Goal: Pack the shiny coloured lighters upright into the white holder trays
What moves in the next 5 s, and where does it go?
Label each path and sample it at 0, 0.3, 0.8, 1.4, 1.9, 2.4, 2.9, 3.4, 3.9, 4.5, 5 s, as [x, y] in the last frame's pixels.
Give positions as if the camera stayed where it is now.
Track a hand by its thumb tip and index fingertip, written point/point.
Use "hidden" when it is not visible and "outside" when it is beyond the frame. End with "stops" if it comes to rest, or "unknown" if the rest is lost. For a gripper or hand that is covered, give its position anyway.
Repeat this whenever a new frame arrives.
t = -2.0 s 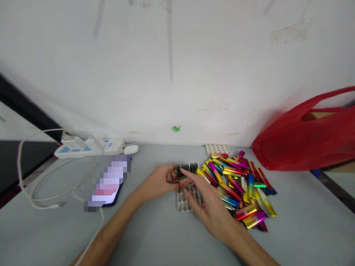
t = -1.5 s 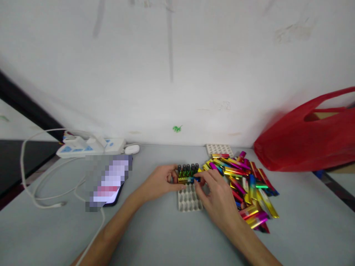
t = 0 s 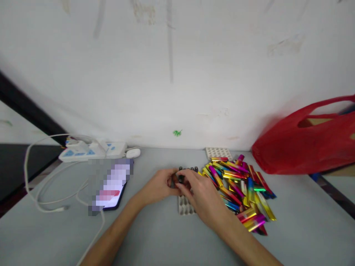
blue and gold lighter: hidden hidden [231, 201] [215, 159] [210, 171] [210, 179] [206, 187] [206, 188] [205, 189] [202, 186] [190, 182]
right hand: [179, 185]/[175, 178] [211, 182]/[210, 186] [227, 204]/[228, 203] [211, 160]/[214, 162] [210, 164]/[206, 174] [207, 167]/[212, 190] [205, 174]/[210, 197] [203, 173]/[208, 196] [201, 177]/[207, 200] [203, 174]/[197, 189] [193, 186]/[190, 179]

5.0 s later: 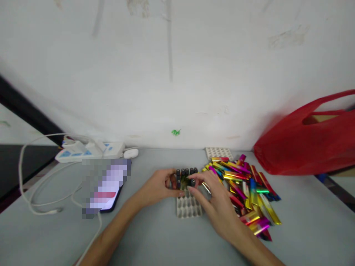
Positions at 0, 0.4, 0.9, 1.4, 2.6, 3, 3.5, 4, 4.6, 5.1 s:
blue and gold lighter: [179, 185] [179, 185] [179, 185] [179, 185] [179, 185] [179, 181] [172, 182] [174, 184] [178, 184] [179, 184]
blue and gold lighter: hidden hidden hidden [228, 224] [204, 207] [198, 205] [201, 204] [204, 194] [199, 198] [203, 203]
left hand: [186, 195]/[180, 185] [186, 194]/[180, 185] [186, 196]/[180, 185] [186, 195]/[179, 185] [183, 185]/[181, 179] [185, 184]/[180, 178] [180, 175]/[178, 168] [178, 174]/[176, 185] [184, 176]/[179, 179] [183, 175]/[171, 174]
right hand: [192, 187]/[189, 180] [188, 191]/[185, 184] [196, 184]/[192, 177] [223, 217]/[219, 215] [197, 197]/[204, 197] [196, 194]/[200, 195] [193, 187]/[200, 192] [195, 192]/[199, 197] [194, 199]/[198, 203] [191, 188]/[197, 197]

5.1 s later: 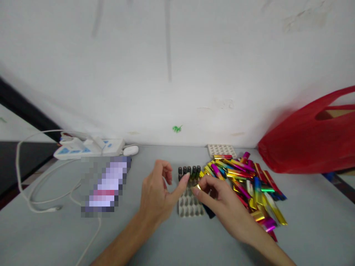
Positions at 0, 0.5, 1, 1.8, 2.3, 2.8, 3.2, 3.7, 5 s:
blue and gold lighter: [205, 202] [212, 169] [206, 190] [210, 188] [211, 187] [209, 188] [210, 186] [199, 179] [190, 182]
left hand: [185, 173]/[172, 173] [171, 178]/[176, 158] [189, 196]/[185, 165] [187, 193]/[187, 168] stops
right hand: [193, 187]/[199, 197] [217, 166]/[208, 162] [204, 198]/[198, 191] [205, 171]/[210, 199] [208, 173]/[213, 198] [206, 172]/[209, 198] [207, 172]/[211, 195] [207, 182]/[199, 182] [212, 174]/[208, 169]

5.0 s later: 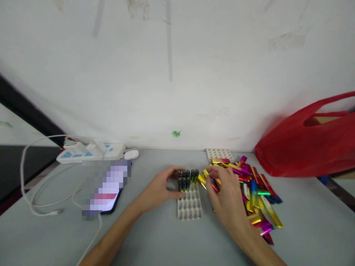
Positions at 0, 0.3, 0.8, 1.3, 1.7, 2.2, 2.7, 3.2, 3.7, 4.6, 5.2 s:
blue and gold lighter: hidden hidden [225, 173] [226, 167] [215, 170] [213, 170] [213, 169] [216, 169] [222, 166] [215, 181] [212, 187]
right hand: [210, 178]/[206, 172] [225, 172]/[224, 166] [222, 173]/[222, 171] [220, 165]/[223, 164] [214, 171]/[212, 164] [212, 171]/[209, 168] [212, 171]/[212, 169] [214, 169]/[215, 169] [219, 162]/[223, 164] [213, 166]/[216, 189] [207, 176]/[214, 195]

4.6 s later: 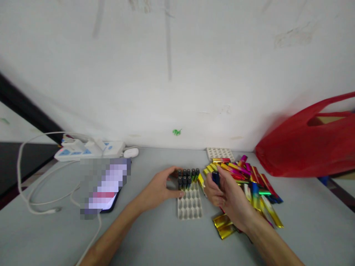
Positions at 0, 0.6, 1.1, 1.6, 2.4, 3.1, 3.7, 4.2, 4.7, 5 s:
blue and gold lighter: [216, 180] [213, 187] [213, 186] [213, 186] [214, 185] [196, 181] [195, 181] [195, 182] stops
left hand: [186, 194]/[186, 175] [185, 194]/[187, 174] [185, 194]/[187, 175] [185, 195]/[186, 176] [185, 194]/[186, 176] [185, 195]/[186, 177] [184, 194]/[186, 177] [185, 194]/[186, 178] [184, 196]/[186, 174] [171, 167]/[174, 155]
right hand: [214, 166]/[217, 189] [207, 175]/[214, 195] [210, 170]/[214, 194] [208, 172]/[214, 193] [212, 170]/[209, 187] [198, 183]/[194, 180] [197, 184]/[193, 180] [197, 184]/[195, 179] [213, 173]/[212, 175] [210, 175]/[212, 177]

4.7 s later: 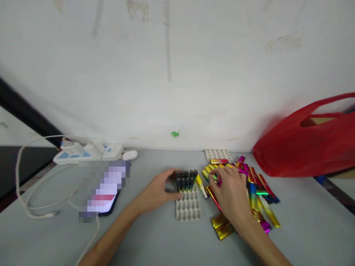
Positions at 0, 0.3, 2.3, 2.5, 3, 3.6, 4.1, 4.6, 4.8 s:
blue and gold lighter: [212, 178] [213, 181] [216, 169] [218, 172] [222, 178] [220, 179] [218, 180] stops
left hand: [183, 197]/[185, 175] [169, 169]/[173, 157] unknown
right hand: [211, 174]/[211, 176] [209, 176]/[211, 178] [213, 166]/[212, 173] [216, 165]/[211, 169] [220, 162]/[214, 173] [218, 164]/[221, 187] [215, 166]/[221, 189] [212, 167]/[219, 192] [212, 168]/[220, 191]

